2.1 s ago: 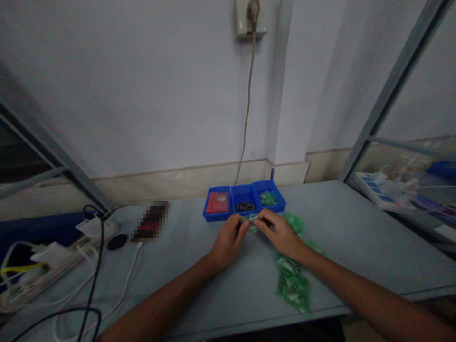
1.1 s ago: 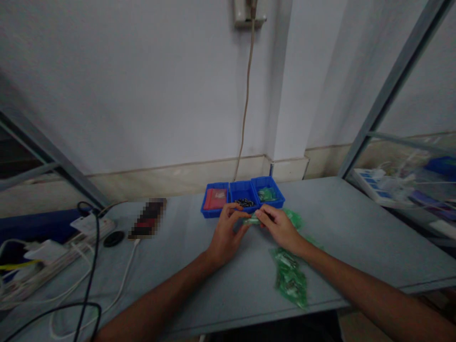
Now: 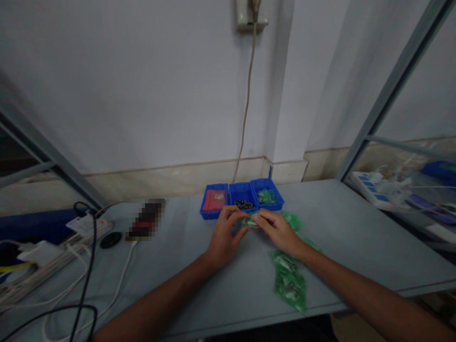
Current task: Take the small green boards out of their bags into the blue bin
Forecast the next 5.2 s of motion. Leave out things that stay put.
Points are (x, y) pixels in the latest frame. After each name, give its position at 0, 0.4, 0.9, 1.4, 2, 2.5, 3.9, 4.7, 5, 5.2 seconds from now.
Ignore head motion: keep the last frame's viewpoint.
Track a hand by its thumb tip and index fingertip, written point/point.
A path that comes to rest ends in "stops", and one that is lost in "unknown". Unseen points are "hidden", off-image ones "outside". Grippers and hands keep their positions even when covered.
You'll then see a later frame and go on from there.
small green bagged board: (250, 221) (247, 219) (257, 249) (262, 251) (253, 221) (249, 217) (251, 222) (251, 220) (247, 216) (249, 217)
left hand: (248, 225)/(249, 218) (244, 218)/(242, 227) (244, 217)/(242, 227) (243, 217)/(241, 223) (253, 227)/(249, 228) (249, 223)/(246, 227) (249, 226)/(251, 217) (250, 225)/(251, 215) (247, 218)/(247, 221) (247, 220)/(247, 221)
right hand: (254, 215)/(259, 230) (253, 226)/(247, 212) (254, 216)/(256, 227) (252, 255)/(259, 243) (254, 219)/(251, 213) (253, 220)/(254, 219) (254, 216)/(256, 214) (255, 214)/(257, 214) (254, 216)/(253, 218) (254, 216)/(255, 217)

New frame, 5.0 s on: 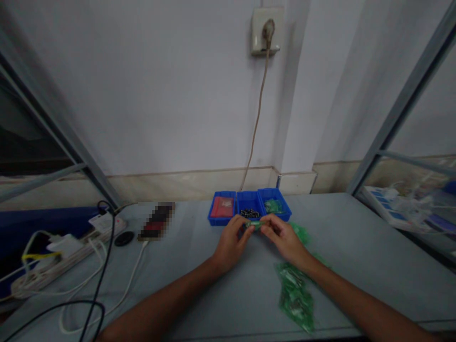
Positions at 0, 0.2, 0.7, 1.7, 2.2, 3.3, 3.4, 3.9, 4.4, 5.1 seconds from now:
left hand: (254, 227)/(254, 230) (254, 229)/(254, 230) (254, 235)/(258, 223) (252, 231)/(256, 223) (251, 229)/(251, 218) (252, 228)/(255, 232) (255, 233)/(260, 233) (250, 235)/(257, 223) (252, 227)/(250, 233) (253, 232)/(260, 233)
right hand: (261, 225)/(260, 227) (262, 225)/(262, 227) (263, 223)/(264, 220) (261, 223)/(264, 233) (262, 225)/(265, 225) (265, 220)/(265, 221) (264, 220)/(265, 222) (263, 221)/(264, 229) (264, 221)/(261, 225) (264, 220)/(266, 220)

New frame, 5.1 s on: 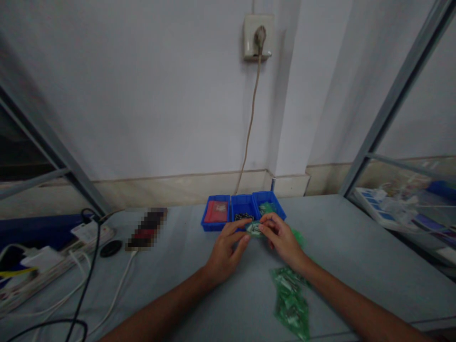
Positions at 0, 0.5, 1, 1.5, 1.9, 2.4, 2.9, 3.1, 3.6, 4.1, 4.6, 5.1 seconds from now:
small green bagged board: (254, 229) (252, 234) (250, 232) (252, 233) (249, 229) (250, 234) (248, 228) (248, 230) (245, 239) (252, 232) (248, 231) (252, 237)
left hand: (248, 238)/(254, 239) (246, 240)/(252, 228) (245, 230)/(239, 242) (242, 231)/(244, 226) (243, 231)/(245, 236) (243, 229)/(247, 235) (242, 229)/(242, 237) (242, 228)/(241, 239) (240, 226)/(237, 240) (243, 233)/(246, 220) (243, 229)/(245, 236) (249, 240)/(253, 230)
right hand: (259, 224)/(261, 225) (257, 226)/(261, 237) (254, 237)/(251, 223) (256, 226)/(261, 238) (259, 226)/(256, 234) (255, 232)/(256, 239) (260, 226)/(255, 235) (254, 236)/(250, 219) (256, 238)/(249, 235) (256, 230)/(266, 243) (253, 239)/(248, 227) (255, 229)/(264, 241)

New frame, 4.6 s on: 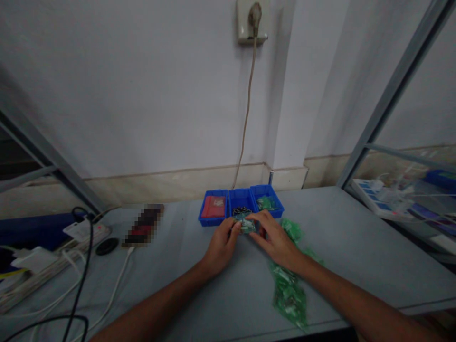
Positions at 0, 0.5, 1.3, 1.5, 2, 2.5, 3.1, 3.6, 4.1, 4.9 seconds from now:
small green bagged board: (246, 225) (250, 231) (246, 230) (257, 217) (264, 202) stops
strip of green plastic bags: (289, 288) (289, 288) (289, 288) (289, 288) (289, 288) (289, 288) (268, 255) (258, 252) (260, 259) (259, 260)
left hand: (241, 224)/(243, 230) (247, 234)/(251, 224) (240, 223)/(242, 242) (245, 227)/(247, 238) (250, 234)/(251, 246) (249, 236)/(250, 244) (250, 236)/(252, 238) (241, 224)/(246, 231) (242, 226)/(242, 235) (247, 229)/(245, 232)
right hand: (251, 233)/(246, 221) (253, 223)/(262, 235) (254, 228)/(251, 227) (262, 214)/(265, 209) (274, 203)/(275, 196) (282, 323)/(276, 240) (263, 265)/(261, 237) (248, 231)/(247, 231) (253, 225)/(251, 222) (255, 225)/(256, 228)

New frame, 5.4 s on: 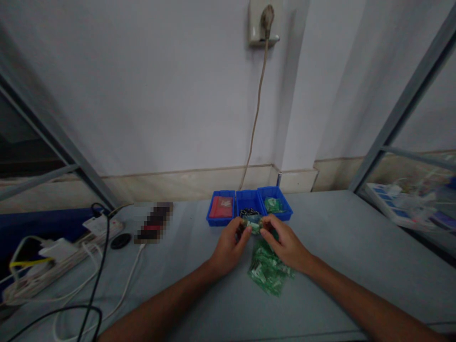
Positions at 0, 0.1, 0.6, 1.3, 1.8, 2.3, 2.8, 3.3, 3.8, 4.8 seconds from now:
left hand: (251, 228)/(249, 233) (252, 228)/(250, 233) (254, 231)/(251, 233) (254, 230)/(252, 231) (252, 228)/(251, 228) (249, 226)/(250, 223) (248, 227)/(250, 225) (248, 227)/(251, 226) (249, 228)/(251, 226) (255, 232)/(249, 240)

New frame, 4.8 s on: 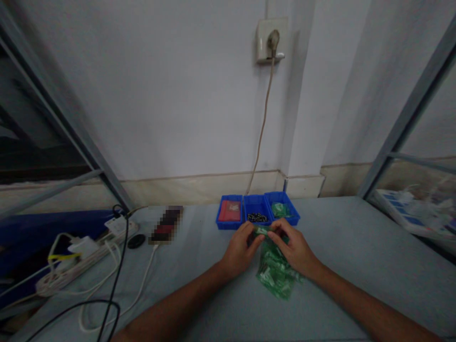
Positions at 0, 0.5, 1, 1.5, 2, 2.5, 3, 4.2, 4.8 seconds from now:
left hand: (264, 235)/(258, 242) (261, 234)/(257, 240) (263, 235)/(262, 237) (263, 234)/(262, 236) (263, 235)/(262, 232) (261, 239)/(264, 219) (268, 243)/(268, 227) (259, 229)/(254, 243) (257, 234)/(259, 229)
right hand: (269, 233)/(271, 235) (266, 236)/(269, 237) (268, 231)/(273, 236) (266, 235)/(272, 240) (273, 234)/(279, 241) (273, 238)/(276, 242) (273, 237)/(278, 243) (270, 237)/(264, 233) (272, 229)/(271, 230)

